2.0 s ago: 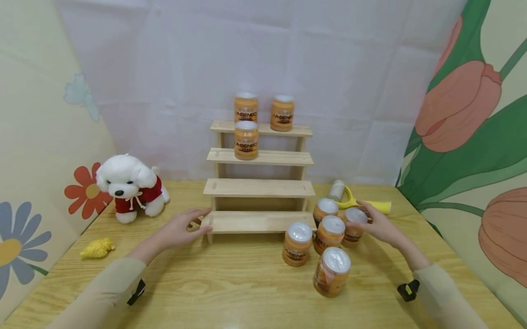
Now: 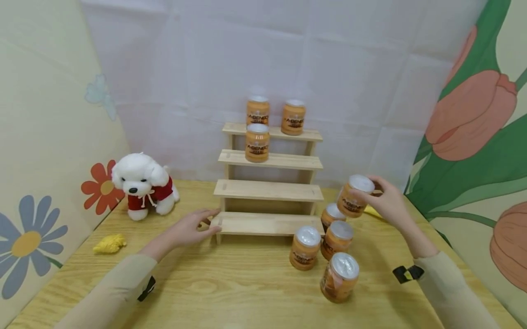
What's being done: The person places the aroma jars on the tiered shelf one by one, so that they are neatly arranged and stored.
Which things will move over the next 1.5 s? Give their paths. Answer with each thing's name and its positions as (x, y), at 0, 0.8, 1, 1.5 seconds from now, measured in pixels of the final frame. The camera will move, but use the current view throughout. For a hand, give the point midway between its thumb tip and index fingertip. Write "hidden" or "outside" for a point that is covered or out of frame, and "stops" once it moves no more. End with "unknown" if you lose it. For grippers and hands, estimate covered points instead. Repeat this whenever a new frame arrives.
orange aroma jar: (355, 196) (317, 160) (310, 155) (299, 150)
right hand: (338, 184) (300, 148) (294, 142) (282, 138)

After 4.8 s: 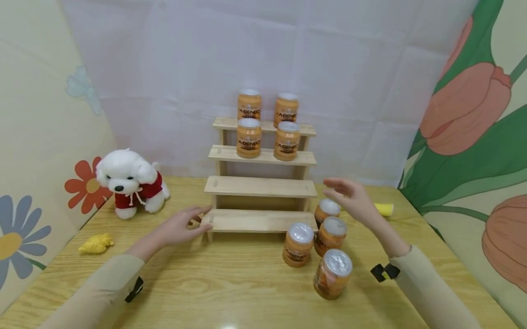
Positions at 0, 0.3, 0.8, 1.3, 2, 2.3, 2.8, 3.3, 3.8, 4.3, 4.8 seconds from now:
orange aroma jar: (333, 274) (333, 274) (333, 274) (331, 273) (330, 270) (329, 270) (329, 268) (320, 245) (303, 216) (280, 192) (262, 180)
right hand: (306, 186) (313, 210) (313, 246) (313, 255) (312, 256) (311, 257) (309, 253) (301, 228) (286, 198) (263, 176) (245, 165)

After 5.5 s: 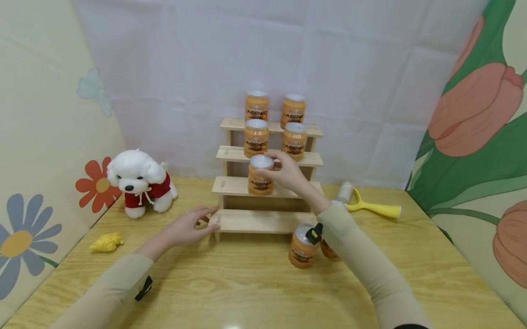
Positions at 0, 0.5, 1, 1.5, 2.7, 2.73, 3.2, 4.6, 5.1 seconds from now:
orange aroma jar: (303, 247) (303, 247) (303, 247) (303, 247) (303, 247) (303, 247) (305, 247) (301, 254) (305, 228)
right hand: (244, 162) (239, 160) (237, 159) (252, 165) (280, 225) (280, 225) (283, 233) (282, 240) (287, 214)

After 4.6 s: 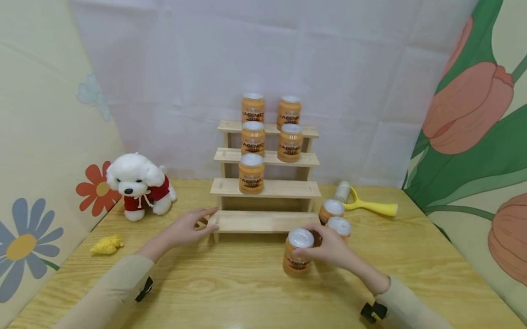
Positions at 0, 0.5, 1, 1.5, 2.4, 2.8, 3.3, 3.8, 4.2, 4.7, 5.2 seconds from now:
orange aroma jar: (298, 252) (302, 227) (299, 198) (296, 185) (291, 176) stops
right hand: (279, 240) (284, 213) (283, 184) (280, 169) (277, 165) (275, 163) (276, 166) (292, 186) (303, 201) (312, 218) (318, 222)

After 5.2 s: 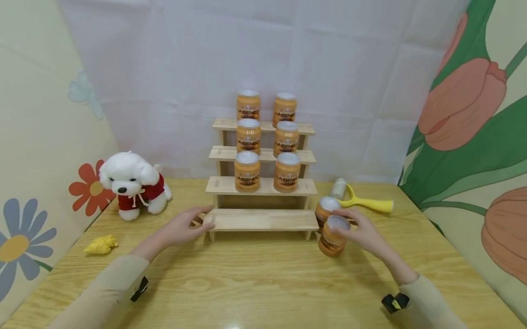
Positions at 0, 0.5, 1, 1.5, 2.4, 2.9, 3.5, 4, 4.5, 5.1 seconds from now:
orange aroma jar: (333, 236) (335, 238) (333, 240) (323, 247) (273, 228) (258, 217) (246, 210) stops
right hand: (314, 219) (317, 221) (314, 226) (304, 233) (255, 214) (239, 205) (228, 200) (230, 198) (229, 198) (257, 205)

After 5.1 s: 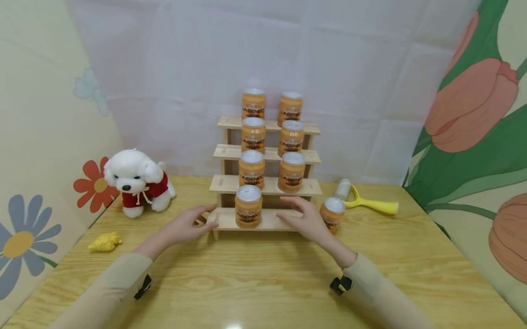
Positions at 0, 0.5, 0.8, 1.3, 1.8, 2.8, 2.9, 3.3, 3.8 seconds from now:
orange aroma jar: (331, 216) (331, 216) (331, 216) (331, 216) (335, 223) (333, 241) (331, 245) (322, 234) (301, 216)
right hand: (262, 205) (294, 199) (302, 197) (312, 201) (315, 207) (316, 228) (313, 231) (303, 218) (282, 202)

